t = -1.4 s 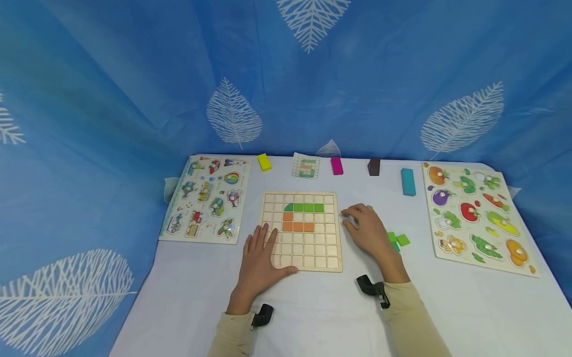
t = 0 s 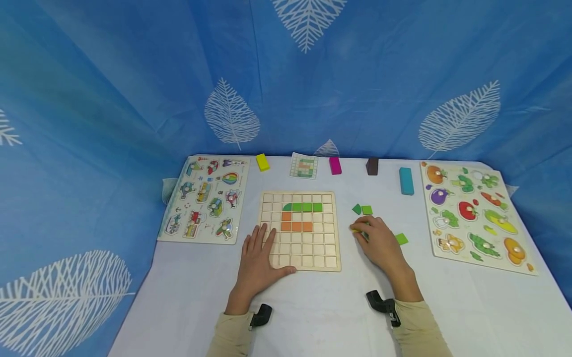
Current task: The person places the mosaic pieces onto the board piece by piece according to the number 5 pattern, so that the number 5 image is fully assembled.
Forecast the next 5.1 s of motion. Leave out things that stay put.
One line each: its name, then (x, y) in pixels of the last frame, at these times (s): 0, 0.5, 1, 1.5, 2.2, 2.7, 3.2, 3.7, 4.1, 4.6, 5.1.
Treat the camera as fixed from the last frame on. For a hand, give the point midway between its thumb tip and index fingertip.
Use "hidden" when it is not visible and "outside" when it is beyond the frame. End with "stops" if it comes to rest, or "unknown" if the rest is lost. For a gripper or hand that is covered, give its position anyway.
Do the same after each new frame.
yellow quarter-circle tile: (356, 229) (355, 228) (324, 228) (317, 229) stops
light green square tile: (375, 233) (375, 233) (375, 233) (375, 233) (375, 233) (375, 234) (356, 234) (320, 239) stops
right hand: (356, 231) (355, 228) (325, 228) (317, 230) (342, 233) (378, 235) (358, 236) (320, 242) (318, 243) (319, 243) (353, 227)

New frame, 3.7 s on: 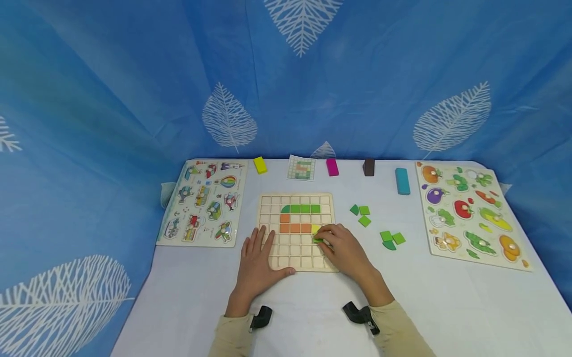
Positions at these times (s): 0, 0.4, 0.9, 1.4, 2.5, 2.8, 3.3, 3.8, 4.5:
light green square tile: (365, 221) (365, 221) (365, 221) hidden (330, 242) (320, 250) stops
right hand: (318, 242) (317, 244) (317, 244) (350, 227) (333, 246) (322, 254) (319, 257) (323, 257) (391, 249)

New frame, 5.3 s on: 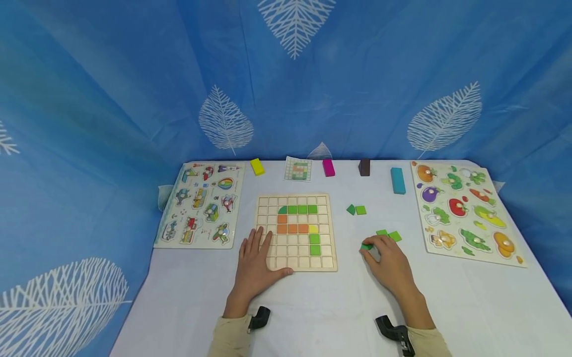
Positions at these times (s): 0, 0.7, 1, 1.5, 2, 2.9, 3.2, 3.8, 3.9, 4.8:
dark green quarter-circle tile: (366, 247) (350, 251) (319, 264) (315, 262) stops
light green square tile: (395, 237) (395, 237) (395, 237) (395, 237) (395, 237) (395, 237) (395, 236) (386, 233) (370, 235) (305, 264)
right hand: (365, 249) (350, 252) (319, 265) (315, 265) (316, 263) (384, 234) (396, 236) (385, 234) (369, 236) (302, 268)

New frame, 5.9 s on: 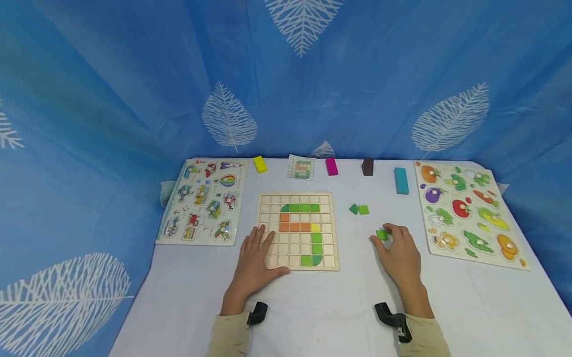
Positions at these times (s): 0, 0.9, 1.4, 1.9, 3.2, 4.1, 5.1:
light green square tile: (382, 235) (306, 259) (296, 263) stops
dark green quarter-circle tile: (354, 209) (354, 209) (354, 209) (354, 209) (349, 221) (339, 228) (283, 260)
right hand: (381, 234) (306, 259) (291, 266) (296, 266) (351, 220) (339, 229) (282, 266)

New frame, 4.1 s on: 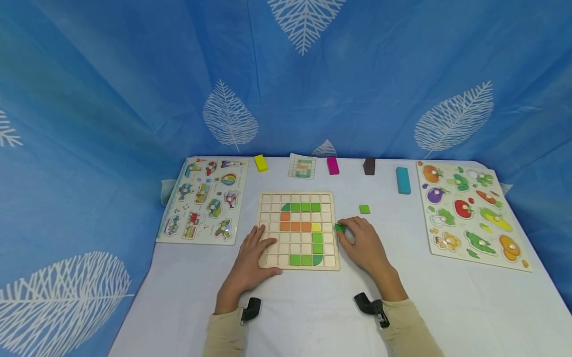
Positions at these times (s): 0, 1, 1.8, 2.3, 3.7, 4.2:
dark green quarter-circle tile: (340, 228) (283, 260) stops
light green square tile: (365, 209) (365, 209) (365, 209) (365, 209) (332, 222) (289, 246)
right hand: (340, 229) (282, 266) (286, 265) (335, 232) (334, 227) (290, 252)

